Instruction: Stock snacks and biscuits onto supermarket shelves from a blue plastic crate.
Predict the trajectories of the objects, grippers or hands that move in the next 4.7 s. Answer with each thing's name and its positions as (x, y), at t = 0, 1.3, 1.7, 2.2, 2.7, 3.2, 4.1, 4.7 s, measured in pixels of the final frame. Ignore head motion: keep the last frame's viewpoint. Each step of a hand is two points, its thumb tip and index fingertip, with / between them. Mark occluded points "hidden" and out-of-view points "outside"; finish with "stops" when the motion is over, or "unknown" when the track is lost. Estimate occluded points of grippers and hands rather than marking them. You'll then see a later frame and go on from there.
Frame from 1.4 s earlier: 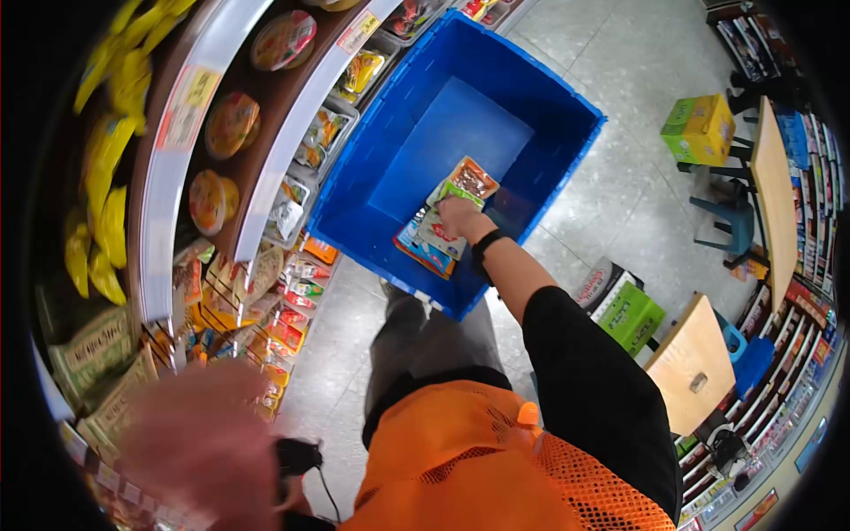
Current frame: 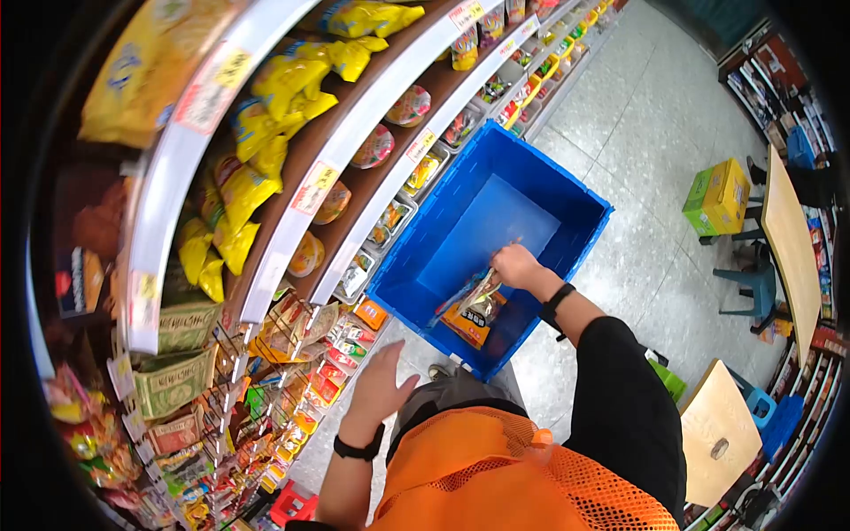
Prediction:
green and white peanut bag: (483, 291) (240, 505) (229, 522) (230, 515) (231, 508) (249, 494) (279, 342) (270, 346)
orange and white peanut bag: (478, 292) (271, 480) (254, 497) (257, 501) (270, 482) (288, 480) (294, 459) (294, 454)
blue snack bag: (458, 297) (247, 469) (240, 493) (251, 513) (227, 448) (264, 449) (286, 441) (284, 435)
left hand: (415, 374)/(400, 338) (285, 483)/(277, 462) (257, 503)/(246, 489) (263, 506)/(250, 491) (274, 490)/(264, 471) (278, 470)/(274, 462) (283, 455)/(282, 446) (284, 453)/(282, 446)
right hand: (498, 276)/(500, 269) (258, 486)/(253, 476) (251, 492)/(241, 478) (246, 515)/(234, 488) (258, 484)/(250, 472) (282, 475)/(275, 461) (307, 326)/(307, 317) (299, 327)/(296, 319)

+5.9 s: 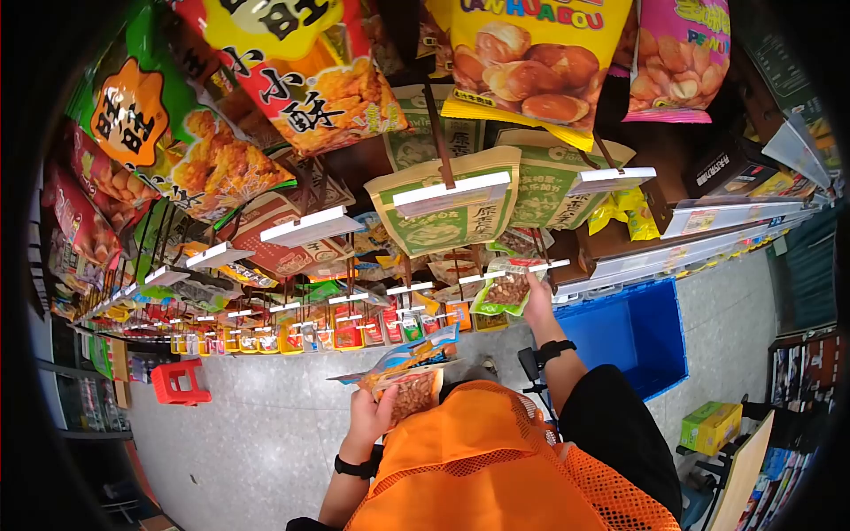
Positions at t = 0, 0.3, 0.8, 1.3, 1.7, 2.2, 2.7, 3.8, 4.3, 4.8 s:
green and white peanut bag: (509, 285) (513, 285) (519, 288) (514, 263) (522, 256) stops
orange and white peanut bag: (406, 393) (401, 394) (411, 387) (416, 388) (400, 388) (391, 382) (383, 403) (478, 305) (478, 298) (475, 292)
blue snack bag: (402, 360) (400, 360) (412, 355) (415, 356) (395, 337) (379, 321) (374, 365) (410, 399) (425, 394) (415, 393)
left hand: (395, 383)/(391, 374) (389, 383)/(386, 373) (399, 379)/(393, 366) (403, 380)/(396, 365) (387, 375)/(384, 361) (382, 369)/(387, 359) (364, 394)/(372, 377) (388, 400)/(390, 395) stops
right hand: (527, 265)/(524, 266) (532, 271)/(525, 270) (536, 277)/(530, 275) (534, 257)/(528, 262) (485, 321)/(498, 315) (415, 381)/(416, 362) (414, 394)/(415, 377) (492, 304)/(489, 298) (492, 294)/(490, 287) (489, 284)/(487, 281)

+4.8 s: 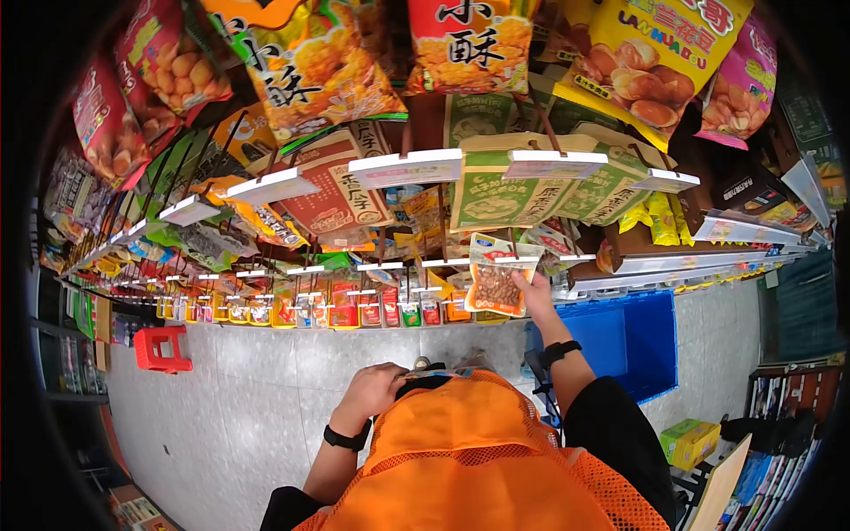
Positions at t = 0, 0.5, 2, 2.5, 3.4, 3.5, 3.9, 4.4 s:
orange and white peanut bag: (501, 276) (503, 253) stops
blue snack bag: (433, 373) (361, 338) (361, 277) (403, 246) hidden hidden hidden hidden
red-edged clear peanut bag: hidden hidden hidden hidden (550, 367) (550, 367) (550, 372) (564, 381)
left hand: (404, 378)/(405, 371) (352, 351)/(348, 332) (354, 288)/(355, 284) (368, 263)/(367, 261) (490, 397)/(484, 390) (472, 404)/(465, 397) (451, 414)/(447, 409) (454, 415)/(447, 410)

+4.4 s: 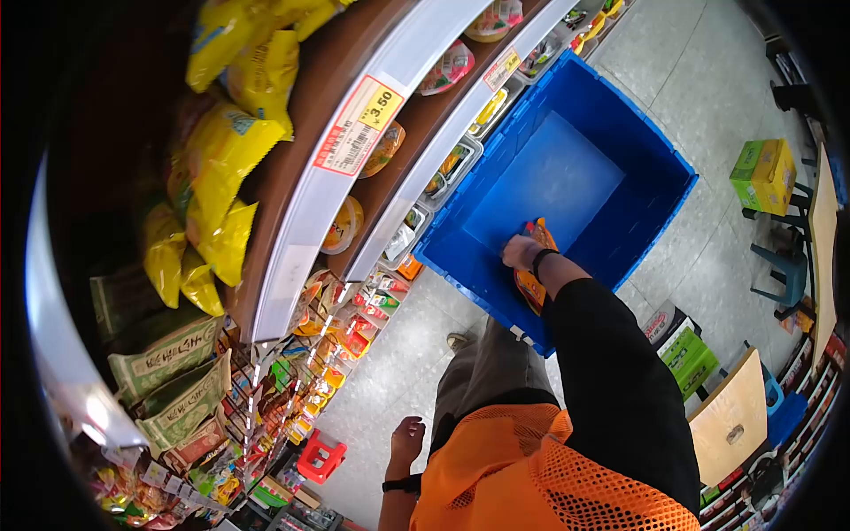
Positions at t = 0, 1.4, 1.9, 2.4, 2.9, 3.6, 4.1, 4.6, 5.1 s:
orange peanut bag with black label: (534, 263) (340, 491) (329, 500) (304, 437) (290, 405) (277, 413) (275, 406) (257, 383) hidden
red-edged clear peanut bag: (526, 284) (314, 500) (326, 500) (319, 474) (304, 488) (309, 483) (311, 481) (301, 480) (293, 470)
yellow-edged clear peanut bag: hidden hidden hidden (307, 483) (292, 498) (293, 492) (296, 491) (301, 491) (305, 486)
left hand: (420, 421)/(418, 416) (341, 490)/(346, 473) (340, 499)/(338, 484) (326, 487)/(322, 476) (306, 503)/(305, 484) (309, 498)/(311, 476) (311, 497)/(312, 476) (306, 489)/(305, 479) (303, 485)/(306, 476)
right hand: (515, 260)/(516, 260) (340, 507)/(326, 484) (335, 500)/(334, 493) (303, 429)/(306, 428) (287, 400)/(291, 393) (275, 407)/(278, 400) (271, 400)/(275, 393) (287, 398)/(286, 382) (293, 458)/(297, 452)

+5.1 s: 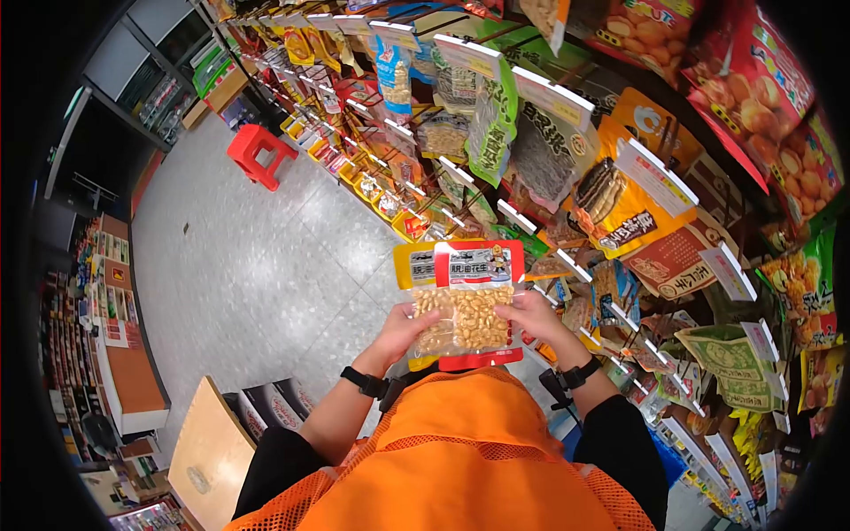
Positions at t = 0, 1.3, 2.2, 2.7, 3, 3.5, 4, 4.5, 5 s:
red-edged clear peanut bag: (478, 304) (450, 220) (454, 207) (473, 193) (450, 165) (450, 165) (450, 165) (450, 165) hidden
yellow-edged clear peanut bag: (420, 300) (367, 206) (372, 207) (372, 198) (378, 184) (397, 168) (400, 165) (405, 173) (400, 177)
left hand: (437, 308)/(443, 306) (358, 203)/(360, 205) (359, 205)/(367, 200) (358, 197)/(365, 192) (364, 183)/(358, 185) (387, 165)/(385, 164) (390, 160)/(391, 158) (397, 168)/(393, 166) (393, 171)/(387, 169)
right hand: (495, 304)/(493, 304) (464, 235)/(469, 240) (470, 220)/(468, 228) (473, 223)/(491, 230) (282, 242)/(302, 173) (148, 187)/(145, 132) (174, 160)/(171, 108) (191, 149)/(192, 99) (199, 153)/(197, 109)

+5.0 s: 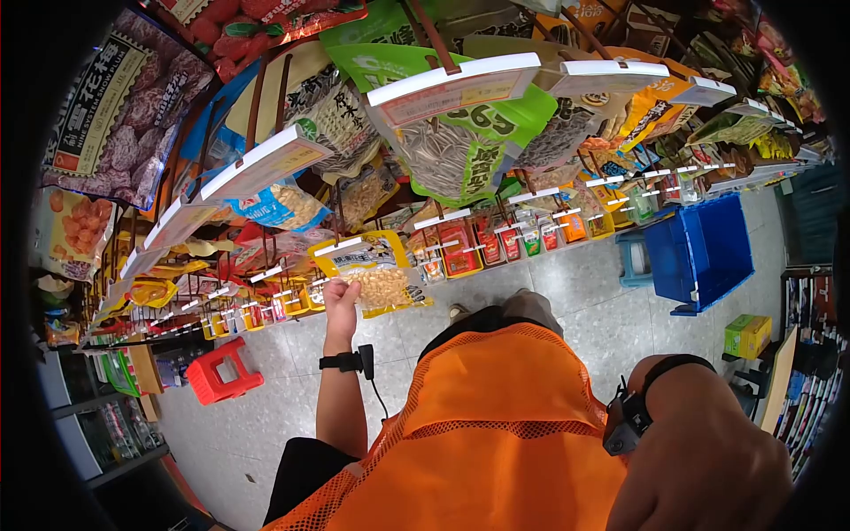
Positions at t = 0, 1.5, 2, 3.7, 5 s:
yellow-edged clear peanut bag: (371, 273) (360, 222) hidden hidden hidden
left hand: (359, 277)/(352, 282) (374, 275)/(371, 275) (588, 352)/(582, 339) unknown

